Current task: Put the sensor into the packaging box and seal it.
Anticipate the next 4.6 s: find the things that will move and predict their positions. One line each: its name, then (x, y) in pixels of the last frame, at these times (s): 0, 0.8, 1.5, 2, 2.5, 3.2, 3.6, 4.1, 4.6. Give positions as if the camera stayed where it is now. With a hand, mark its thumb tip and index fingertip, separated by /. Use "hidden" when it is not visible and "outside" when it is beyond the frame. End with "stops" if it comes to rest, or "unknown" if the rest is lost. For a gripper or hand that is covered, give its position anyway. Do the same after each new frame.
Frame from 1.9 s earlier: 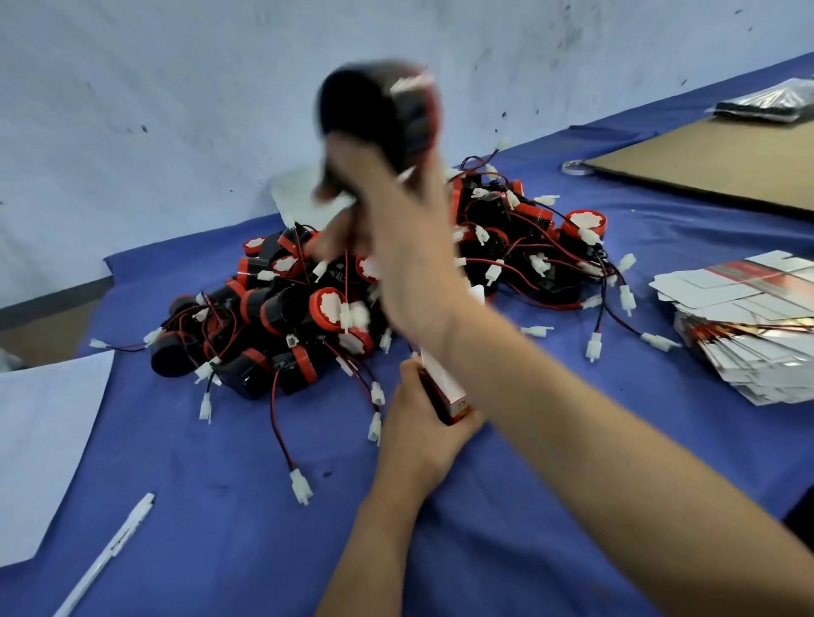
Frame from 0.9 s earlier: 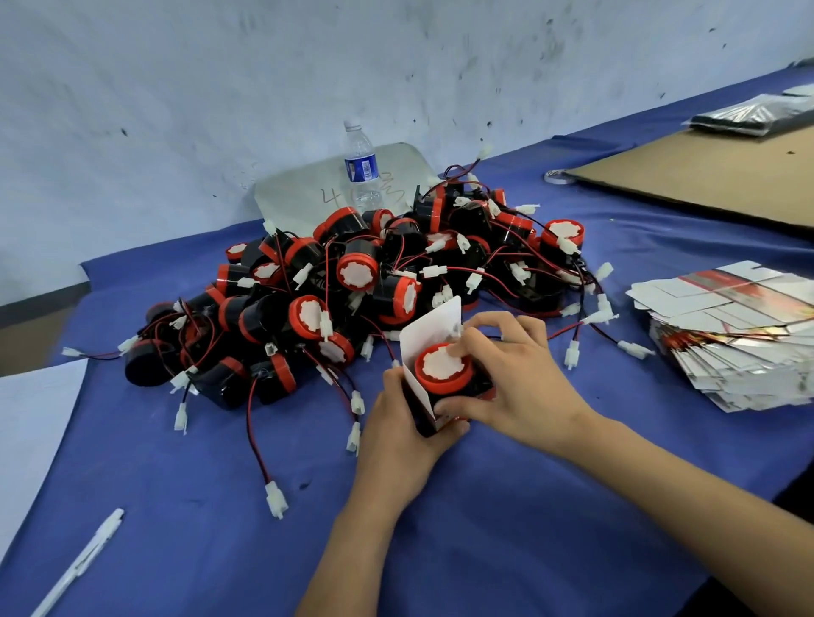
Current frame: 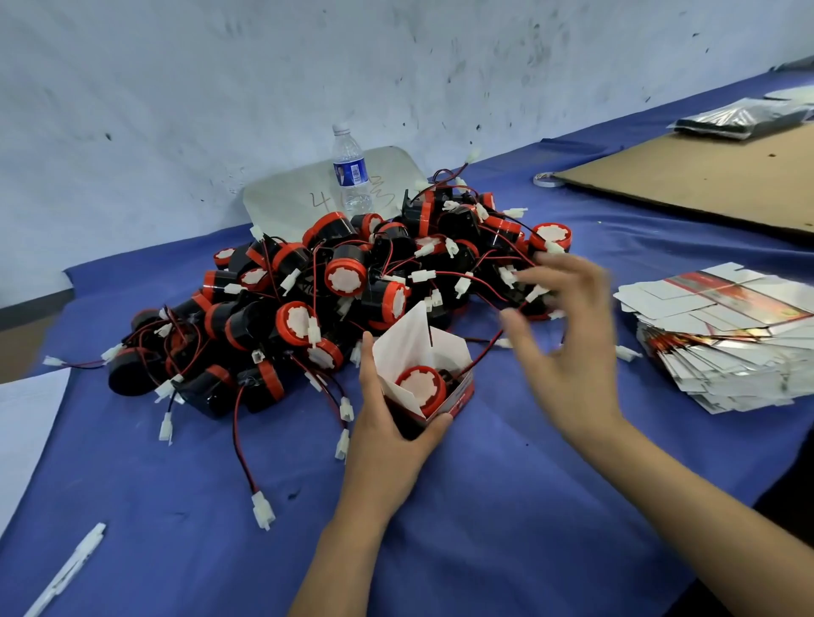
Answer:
red and white packaging box: (424, 385) (422, 387) (428, 384) (428, 386) (424, 384) (427, 377) (419, 369) stops
left hand: (456, 415)/(363, 335) (461, 419)/(377, 338) (456, 414)/(391, 337) (455, 414)/(395, 336) (459, 415)/(397, 337) (454, 402)/(386, 337) (433, 401)/(422, 358) (425, 405)/(434, 369) (448, 400)/(444, 381)
right hand: (505, 310)/(509, 283) (441, 349)/(446, 349) (451, 321)/(446, 310) (454, 327)/(456, 321) (464, 372)/(453, 359) (449, 369)/(428, 357) (435, 373)/(434, 382) (443, 389)/(448, 401) (448, 370)/(453, 369)

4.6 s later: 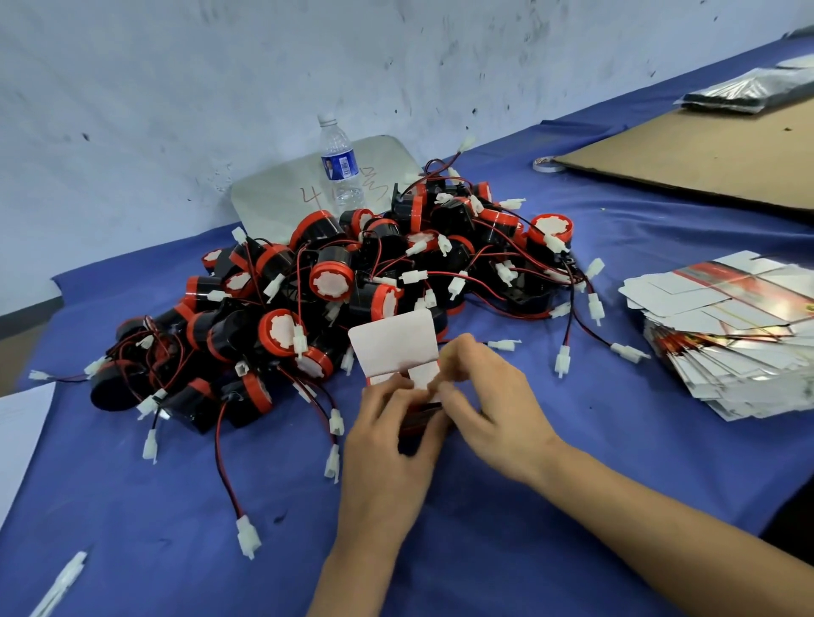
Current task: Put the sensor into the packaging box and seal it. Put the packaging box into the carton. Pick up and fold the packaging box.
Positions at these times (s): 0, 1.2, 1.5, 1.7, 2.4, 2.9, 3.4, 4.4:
red and white packaging box: (404, 382) (426, 396) (426, 397) (428, 397) (440, 397) (463, 378) outside hidden
left hand: (442, 412)/(438, 391) (391, 396)/(391, 386) (389, 394)/(387, 376) (391, 392)/(393, 377) (432, 434)/(424, 365) (431, 411)/(394, 342) (407, 406)/(378, 344) (398, 399)/(367, 346)
right hand: (440, 382)/(445, 380) (421, 397)/(411, 384) (419, 399)/(415, 386) (424, 399)/(429, 392) (460, 395)/(439, 371) (453, 408)/(468, 353) outside (736, 298)/(771, 258)

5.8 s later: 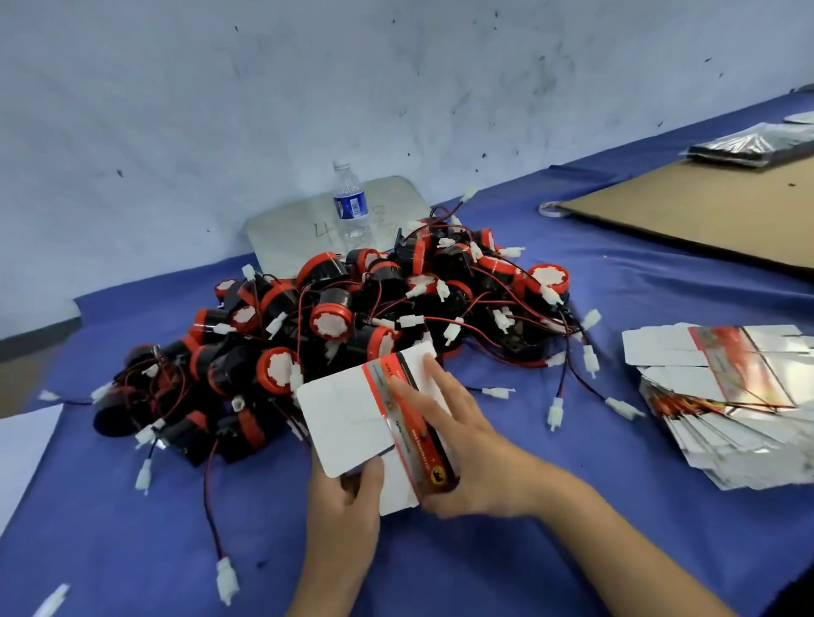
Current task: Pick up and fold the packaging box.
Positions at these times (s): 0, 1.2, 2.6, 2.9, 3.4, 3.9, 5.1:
red and white packaging box: (388, 422) (395, 415) (372, 456) (379, 456) (424, 437) (391, 428) (363, 466)
left hand: (373, 452)/(362, 413) (419, 459)/(312, 387) (326, 456)/(360, 433) (329, 484)/(386, 411) (435, 496)/(398, 406) (444, 481)/(345, 382) (343, 448)/(345, 406)
right hand: (423, 505)/(392, 378) (428, 392)/(431, 344) (425, 513)/(378, 378) (428, 462)/(389, 377) (440, 391)/(424, 395) (391, 464)/(392, 364) (392, 482)/(387, 417)

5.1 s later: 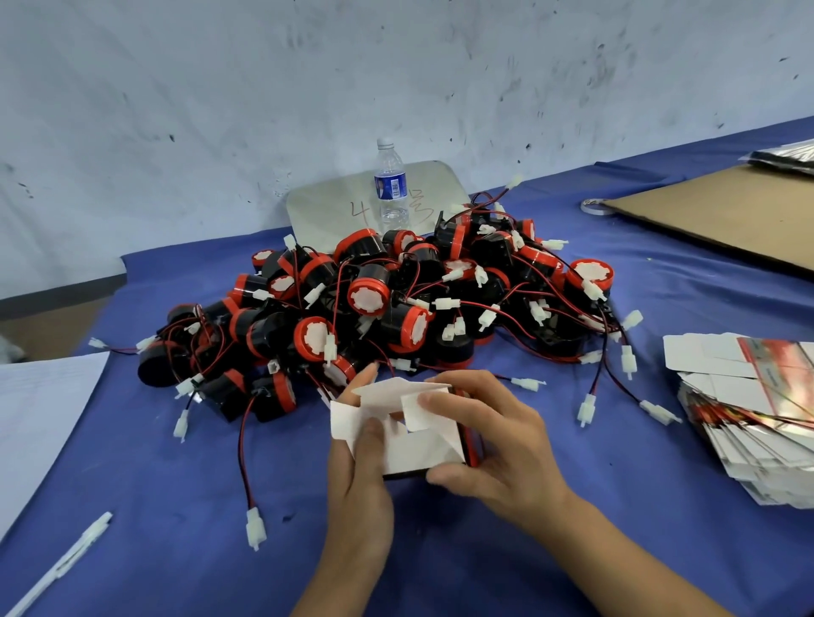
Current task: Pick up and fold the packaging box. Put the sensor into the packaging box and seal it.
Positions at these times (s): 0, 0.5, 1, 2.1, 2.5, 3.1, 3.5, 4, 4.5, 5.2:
red and white packaging box: (404, 430) (451, 433) (417, 435) (450, 432) (447, 423) (438, 383) (432, 403) (432, 404) (404, 399) (401, 404)
black and red wired sensor: (404, 327) (404, 327) (404, 327) (404, 327) (404, 327) (404, 327) (404, 327) (404, 327) (442, 275) (436, 374)
left hand: (378, 415)/(384, 375) (424, 433)/(432, 385) (383, 419)/(397, 393) (486, 476)/(423, 365) (478, 469)/(407, 355) (419, 446)/(391, 366) (447, 446)/(411, 385) (441, 451)/(411, 411) (426, 436)/(384, 416) (440, 436)/(396, 413)
right hand: (430, 449)/(425, 389) (485, 374)/(445, 394) (439, 407)/(413, 408) (446, 406)/(426, 365) (450, 418)/(433, 360) (442, 435)/(419, 366) (450, 444)/(404, 373) (450, 317)/(444, 293) (423, 292)/(450, 262) (407, 379)/(421, 340)

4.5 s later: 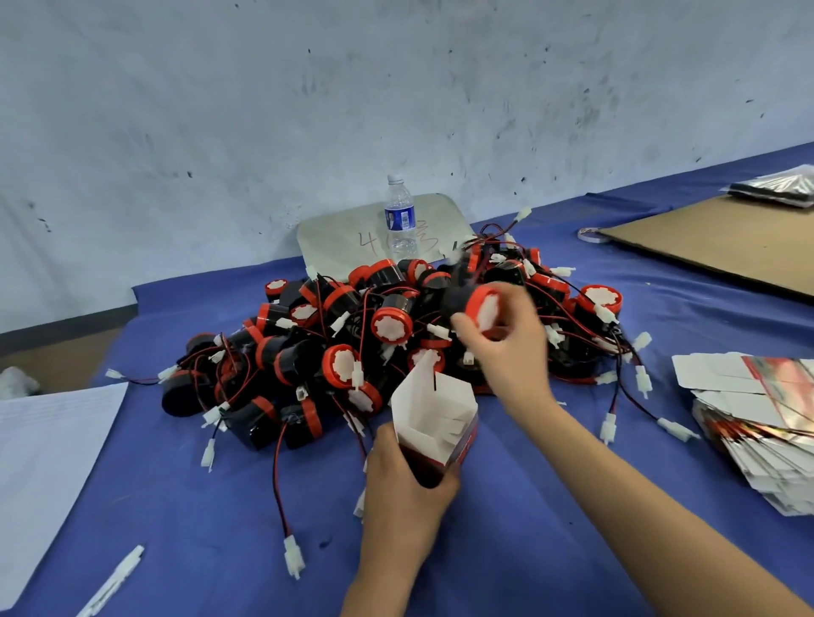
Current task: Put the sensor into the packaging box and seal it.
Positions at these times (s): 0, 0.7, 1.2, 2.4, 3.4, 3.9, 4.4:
black and red wired sensor: (472, 303) (470, 397) (446, 421) (449, 438) (450, 431) (441, 423) (440, 429)
left hand: (457, 459)/(417, 439) (471, 458)/(427, 436) (468, 461)/(428, 428) (458, 466)/(474, 420) (472, 462)/(435, 392) (445, 459)/(462, 419) (454, 455)/(459, 421)
right hand: (452, 318)/(475, 291) (443, 401)/(453, 364) (451, 411)/(428, 382) (464, 419)/(451, 385) (465, 395)/(464, 336) (471, 384)/(464, 370) (460, 416)/(466, 413)

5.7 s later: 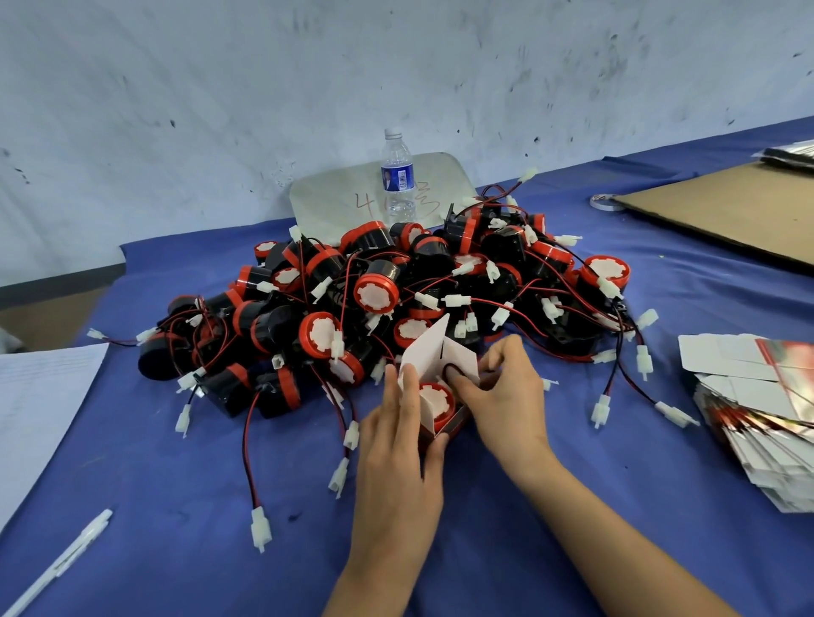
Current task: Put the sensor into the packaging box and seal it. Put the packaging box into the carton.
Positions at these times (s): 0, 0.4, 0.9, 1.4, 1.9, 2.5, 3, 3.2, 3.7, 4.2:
red and white packaging box: (435, 394) (413, 391) (416, 394) (448, 412) (424, 412) (422, 407) (449, 405) (443, 419) (444, 410) (786, 274)
black and red wired sensor: (434, 403) (417, 399) hidden hidden hidden hidden hidden hidden hidden hidden
left hand: (447, 431)/(412, 364) (417, 419)/(396, 366) (406, 439)/(415, 382) (489, 451)/(473, 395) (456, 438)/(411, 403) (423, 442)/(389, 368) (460, 435)/(409, 362) (465, 432)/(410, 391) (456, 432)/(415, 383) (392, 388)/(395, 360)
right hand: (453, 373)/(483, 374) (435, 379)/(425, 372) (437, 378)/(426, 394) (441, 363)/(432, 368) (419, 403)/(398, 379) (396, 434)/(378, 385) (467, 358)/(449, 381) (454, 370)/(443, 381) (449, 371)/(443, 376) outside/(732, 289)

